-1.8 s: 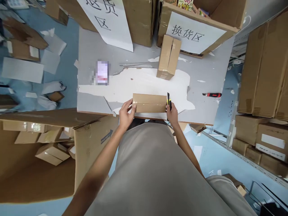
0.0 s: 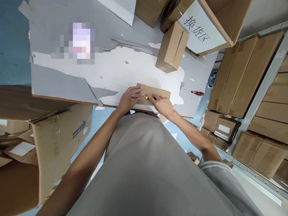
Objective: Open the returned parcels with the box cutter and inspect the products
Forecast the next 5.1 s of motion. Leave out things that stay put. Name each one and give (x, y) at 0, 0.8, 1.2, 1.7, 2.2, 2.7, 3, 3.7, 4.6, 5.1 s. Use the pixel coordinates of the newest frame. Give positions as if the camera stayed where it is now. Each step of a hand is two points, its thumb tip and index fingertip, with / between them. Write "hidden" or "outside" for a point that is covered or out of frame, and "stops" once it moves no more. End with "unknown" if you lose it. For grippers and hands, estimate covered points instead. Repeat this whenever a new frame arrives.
small brown cardboard parcel: (153, 95) (155, 96) (154, 96) (154, 97) (155, 97) (153, 95) (149, 94) (160, 96) stops
yellow and black box cutter: (148, 98) (154, 98) (149, 98) (148, 99) (171, 102) (181, 107) (177, 100) (174, 94) (153, 101) (151, 100)
left hand: (142, 97)/(142, 90) (141, 97)/(139, 89) (141, 97)/(139, 93) (140, 98)/(140, 94) (140, 97)/(141, 94) (138, 95)/(137, 92) (133, 94)/(131, 91) unknown
right hand: (156, 102)/(147, 95) (164, 102)/(153, 94) (157, 101)/(148, 95) (156, 101)/(147, 95) (178, 105)/(171, 101) (184, 109)/(180, 105) (174, 97)/(172, 102) (171, 94)/(170, 99) (154, 108)/(155, 98) (154, 109)/(154, 100)

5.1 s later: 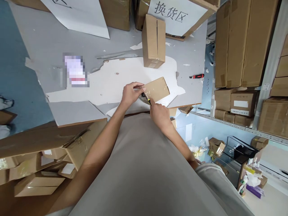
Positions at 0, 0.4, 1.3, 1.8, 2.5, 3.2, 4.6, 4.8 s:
small brown cardboard parcel: (155, 91) (156, 90) (154, 88) (154, 89) (155, 89) (155, 89) (165, 89) (164, 89)
yellow and black box cutter: (148, 99) hidden hidden (167, 93) (175, 95) (178, 92) stops
left hand: (145, 89)/(144, 86) (144, 87)/(143, 84) (151, 87)/(140, 81) (151, 87)/(140, 82) (152, 87)/(141, 81) (152, 86)/(138, 79) unknown

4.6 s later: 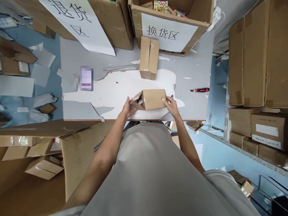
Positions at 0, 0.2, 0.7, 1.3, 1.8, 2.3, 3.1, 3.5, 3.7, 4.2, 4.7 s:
small brown cardboard parcel: (151, 100) (151, 100) (133, 102) (131, 103) (132, 100) (133, 100) (125, 109) (125, 109) (125, 109) (132, 109) (132, 103)
crumpled printed packing paper: hidden hidden (120, 102) (120, 102) (120, 102) (120, 102) (120, 97) (109, 61) (114, 71) (107, 78) (107, 78)
right hand: (162, 98)/(161, 98) (167, 101)/(165, 99) (149, 102)/(150, 99) (139, 102)/(142, 99) (140, 86)/(149, 93) (144, 100)/(146, 100) (132, 99)/(132, 100) (117, 65)/(119, 60) (123, 78)/(126, 71) (140, 114)/(140, 111) (145, 108)/(144, 104)

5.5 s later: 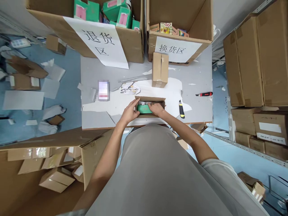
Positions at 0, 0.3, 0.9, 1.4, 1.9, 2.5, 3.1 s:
small brown cardboard parcel: (150, 107) (149, 109) (150, 117) (154, 103) stops
green and pink product box: (146, 109) (146, 109) (152, 108) (158, 100) stops
left hand: (137, 112)/(139, 99) (137, 113)/(139, 99) (139, 114)/(142, 99) (153, 117)/(150, 100) (157, 115)/(147, 100) (150, 115)/(149, 107) (156, 116)/(147, 105)
right hand: (153, 111)/(150, 105) (153, 110)/(149, 106) (163, 114)/(162, 107) (157, 106)/(164, 101) (152, 96)/(163, 77) (160, 87)/(163, 78) (156, 87)/(161, 80)

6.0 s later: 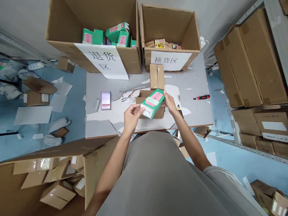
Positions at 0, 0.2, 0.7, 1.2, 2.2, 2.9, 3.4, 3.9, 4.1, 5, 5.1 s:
small brown cardboard parcel: (148, 106) (148, 106) (148, 106) (148, 106) (150, 104) (152, 113) (152, 115) (152, 116) stops
crumpled printed packing paper: (130, 96) (130, 96) (130, 96) (130, 96) (130, 96) (133, 97) (132, 100) (133, 100) (133, 100) (153, 113) (155, 114)
green and pink product box: (153, 103) (153, 101) (158, 102) (140, 82) (106, 40) stops
left hand: (146, 107)/(141, 106) (145, 97)/(140, 97) (143, 103)/(142, 104) (124, 84)/(124, 80) (135, 105)/(138, 105) (137, 100)/(129, 92) (133, 108)/(135, 108) (135, 105)/(134, 105) (137, 105)/(134, 100) (157, 118)/(156, 110) (156, 119)/(154, 109)
right hand: (165, 89)/(161, 95) (165, 92)/(160, 98) (169, 91)/(168, 94) (134, 69)/(139, 71) (166, 100)/(164, 104) (166, 117)/(166, 115) stops

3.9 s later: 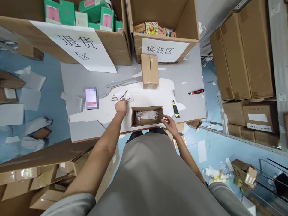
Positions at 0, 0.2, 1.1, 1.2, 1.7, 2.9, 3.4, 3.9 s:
small brown cardboard parcel: (147, 116) (147, 116) (149, 115) (148, 115) (145, 111) (183, 136) (206, 147) (204, 141)
crumpled printed packing paper: (124, 97) (124, 97) (148, 113) (150, 113) (144, 112) (144, 112) (144, 112) hidden
left hand: (126, 102)/(126, 102) (129, 102)/(125, 97) (152, 119)/(151, 110) (152, 119)/(149, 109) (137, 126)/(135, 120) (171, 141)/(170, 131) (193, 146)/(194, 135) (186, 137)/(184, 130)
right hand: (161, 119)/(161, 116) (161, 119)/(161, 116) (161, 118)/(161, 114) (161, 118)/(161, 114) (163, 113)/(159, 112) (193, 149)/(190, 142) (206, 159)/(202, 154) (200, 144)/(197, 143)

